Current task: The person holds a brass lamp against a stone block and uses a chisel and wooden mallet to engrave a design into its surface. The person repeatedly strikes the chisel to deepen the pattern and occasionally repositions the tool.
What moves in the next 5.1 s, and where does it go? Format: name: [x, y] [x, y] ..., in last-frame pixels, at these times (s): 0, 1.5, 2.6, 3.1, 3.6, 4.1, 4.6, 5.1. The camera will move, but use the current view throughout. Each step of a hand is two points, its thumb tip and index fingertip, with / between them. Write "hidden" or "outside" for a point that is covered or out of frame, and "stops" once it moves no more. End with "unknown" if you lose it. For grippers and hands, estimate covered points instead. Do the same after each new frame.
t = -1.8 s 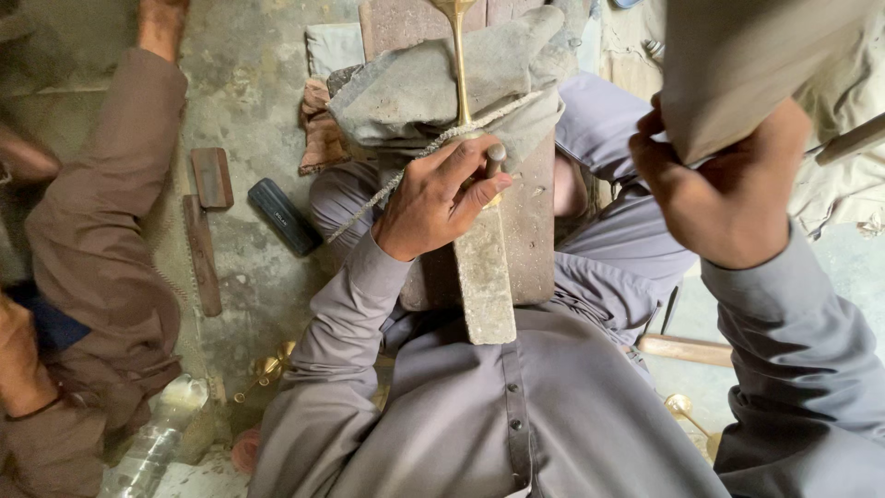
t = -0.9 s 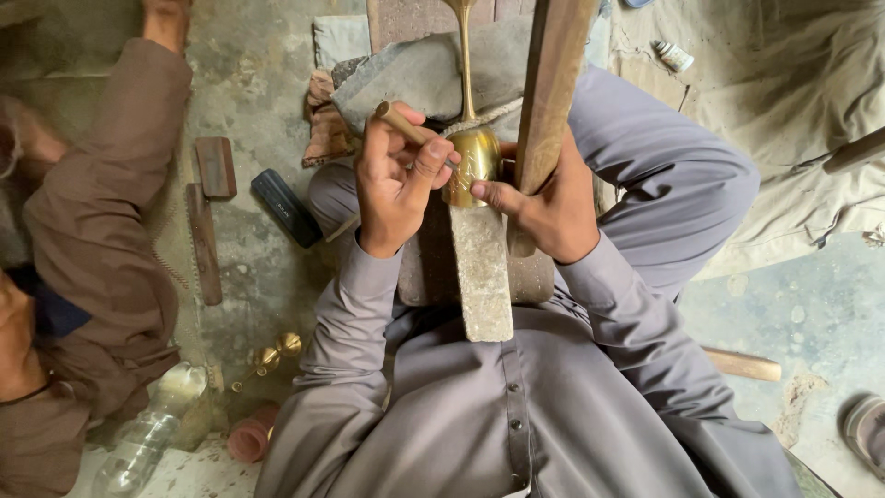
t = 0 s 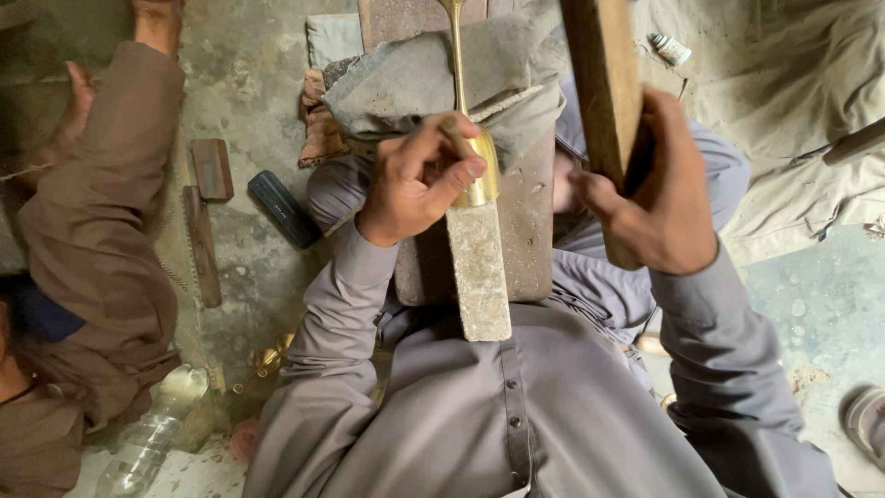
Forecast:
small metal chisel: [460, 144] [500, 136] [501, 136] [502, 138] [503, 139] [493, 133] [488, 133] [485, 134]
wooden mallet stick: [608, 104] [674, 72] [647, 78] [589, 114] [597, 100] [599, 108] [732, 80] [618, 69]
left hand: [480, 159]/[476, 132] [509, 162]/[504, 133] [509, 165]/[495, 144] [506, 173]/[514, 125] [506, 172]/[488, 152] [504, 162]/[509, 129] [502, 160]/[496, 112] [497, 157]/[493, 120]
right hand: [579, 180]/[624, 88] [644, 134]/[649, 92] [645, 145]/[644, 97] [643, 141]/[638, 85] [661, 148]/[665, 106] [659, 159]/[668, 124] [645, 140]/[707, 51] [652, 132]/[660, 89]

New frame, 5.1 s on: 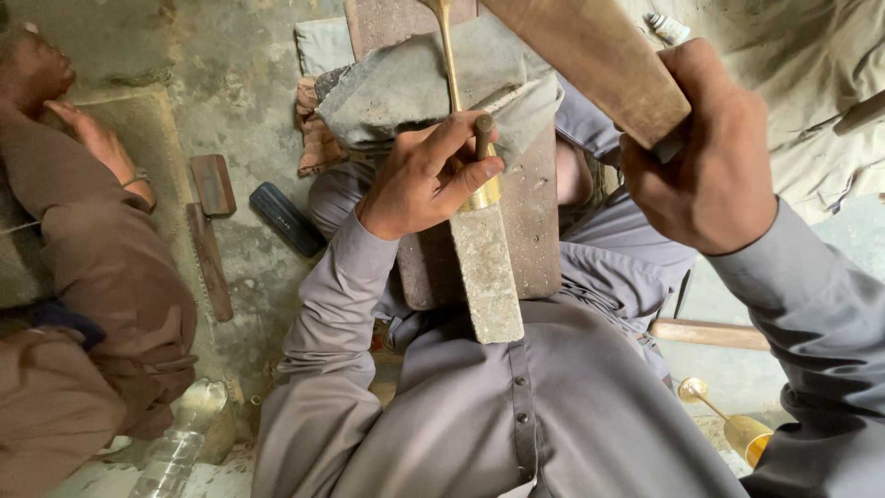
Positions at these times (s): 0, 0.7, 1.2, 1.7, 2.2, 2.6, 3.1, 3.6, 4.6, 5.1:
small metal chisel: [483, 141] [481, 140] [481, 147] [480, 137] [482, 140] [483, 151] [478, 152] [477, 152] [314, 212] [299, 254]
wooden mallet stick: [615, 69] [613, 69] [579, 104] [572, 83] [564, 78] [585, 115] [566, 111] [587, 118] [574, 286] [574, 286]
left hand: [497, 164]/[490, 127] [498, 165]/[492, 119] [498, 166]/[496, 136] [495, 164]/[493, 116] [496, 170]/[497, 126] [500, 172]/[503, 139] [495, 173]/[498, 120] [495, 173]/[498, 134] [329, 207]/[309, 192] [316, 251]/[294, 239]
right hand: [653, 131]/[659, 88] [656, 132]/[654, 87] [662, 132]/[660, 92] [654, 135]/[662, 99] [645, 134]/[654, 102] [652, 127]/[664, 94] [652, 122]/[655, 105] [657, 133]/[661, 100] [687, 280]/[692, 279] [604, 211]/[631, 185]

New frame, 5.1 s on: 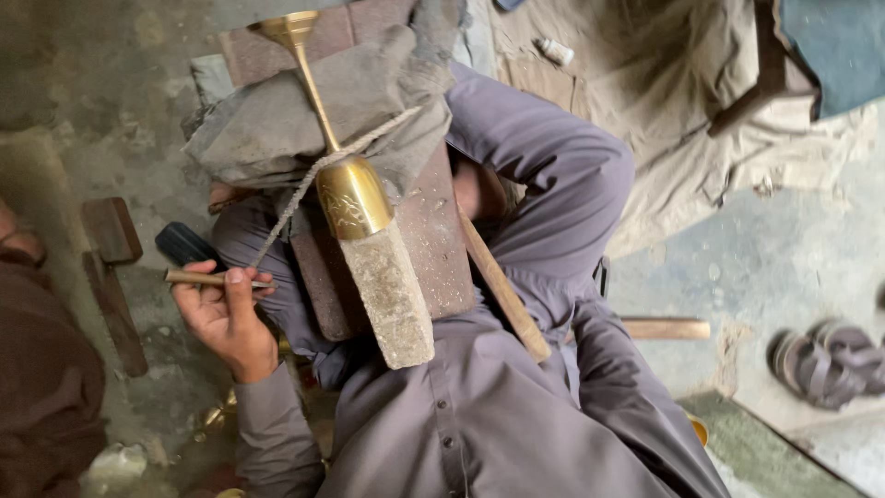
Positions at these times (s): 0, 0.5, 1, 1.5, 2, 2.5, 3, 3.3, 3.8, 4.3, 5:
small metal chisel: [216, 279] [233, 326] hidden hidden hidden hidden [353, 236] [471, 328] [486, 272] [477, 270] [461, 248]
rectangular sharpening stone: [111, 230] [111, 230] [111, 230] [111, 230] [101, 222] [277, 254] [437, 211] stops
left hand: [233, 275]/[211, 264] [248, 318]/[225, 313] [282, 318]/[270, 312] [152, 249]/[112, 248] [155, 233]/[109, 246] [317, 279]/[296, 235] [393, 241]/[398, 230] [479, 340]/[480, 329] [342, 262]/[345, 248] [349, 281]/[354, 267] [348, 279]/[353, 264]
right hand: [537, 215]/[559, 189] [526, 178]/[540, 160] [528, 224]/[540, 218] [592, 275]/[598, 283] [610, 287]/[631, 279] [409, 329]/[449, 272] [435, 240]/[472, 198] [487, 299]/[457, 293] [487, 285]/[486, 257] [484, 287]/[475, 264] [469, 246]/[463, 238]

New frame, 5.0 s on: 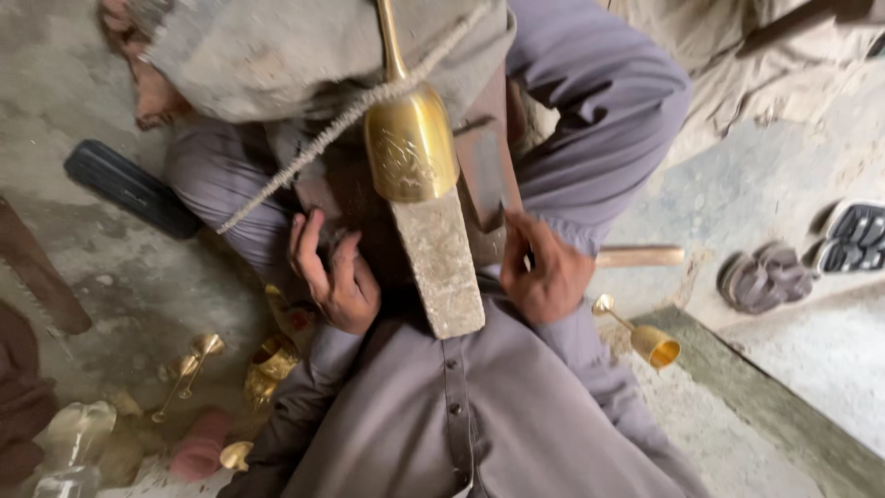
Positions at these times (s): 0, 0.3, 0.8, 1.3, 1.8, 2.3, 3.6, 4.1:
small metal chisel: [507, 221] [505, 201] [510, 227] [496, 178] [510, 223] [510, 226] [503, 167] [508, 226]
right hand: [516, 219]/[514, 211] [512, 210]/[510, 204] [517, 215]/[512, 211] [507, 203]/[507, 197] [516, 213]/[514, 209] [516, 216]/[510, 214] [514, 198]/[516, 190] [517, 215]/[512, 211]

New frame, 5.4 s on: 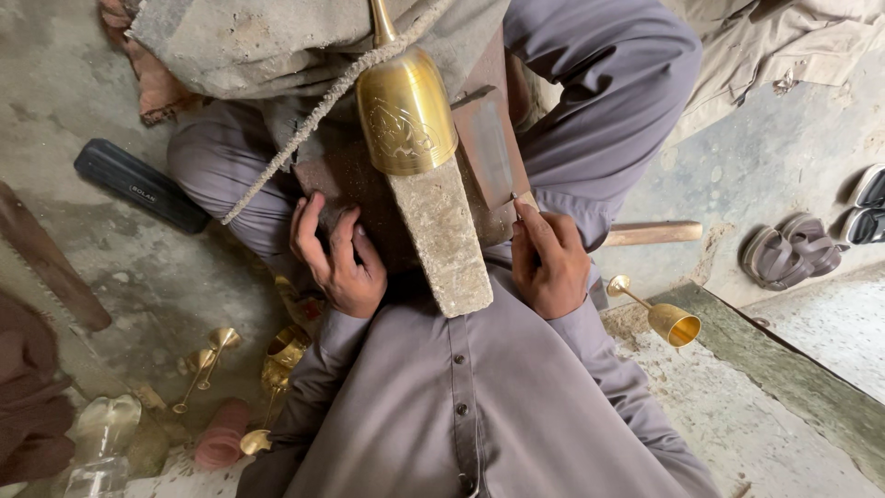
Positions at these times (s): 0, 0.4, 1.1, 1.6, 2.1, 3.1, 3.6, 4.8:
small metal chisel: [517, 209] [515, 200] [514, 204] [514, 197] [507, 142] [512, 198] [515, 179] [534, 196]
right hand: [520, 225]/[522, 199] [522, 197]/[519, 179] [520, 197]/[518, 186] [516, 191]/[514, 181] [511, 158]/[513, 156] [518, 185]/[517, 175] [516, 174]/[511, 178] [530, 212]/[535, 183]

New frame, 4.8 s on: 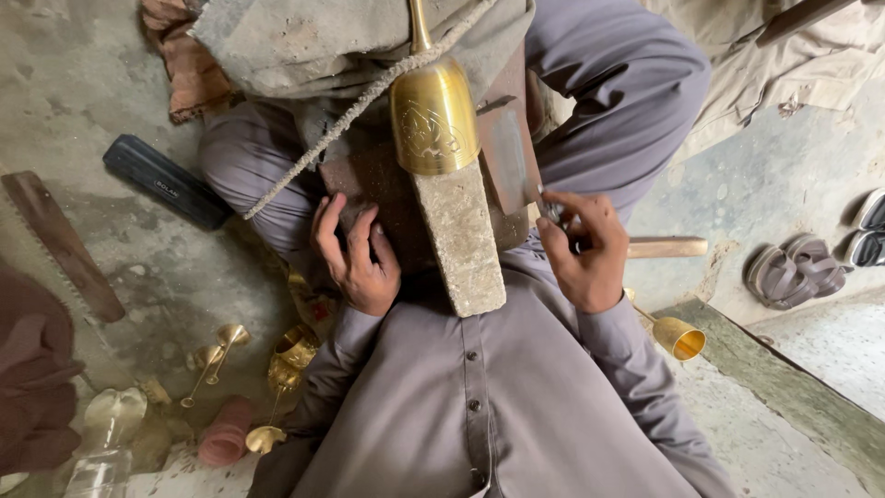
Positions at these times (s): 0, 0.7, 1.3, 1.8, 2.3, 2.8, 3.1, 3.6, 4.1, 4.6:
small metal chisel: [548, 208] [530, 220] [524, 158] [528, 175] [528, 209] [529, 206] [527, 193] [530, 207] [529, 194] [526, 155]
right hand: [544, 222]/[549, 195] [528, 231]/[534, 212] [533, 177]/[537, 170] [532, 186]/[537, 183] [535, 208]/[538, 200] [535, 207]/[540, 200] [534, 199]/[536, 194] [535, 204]/[537, 195] [533, 201]/[535, 194] [531, 169]/[539, 163]

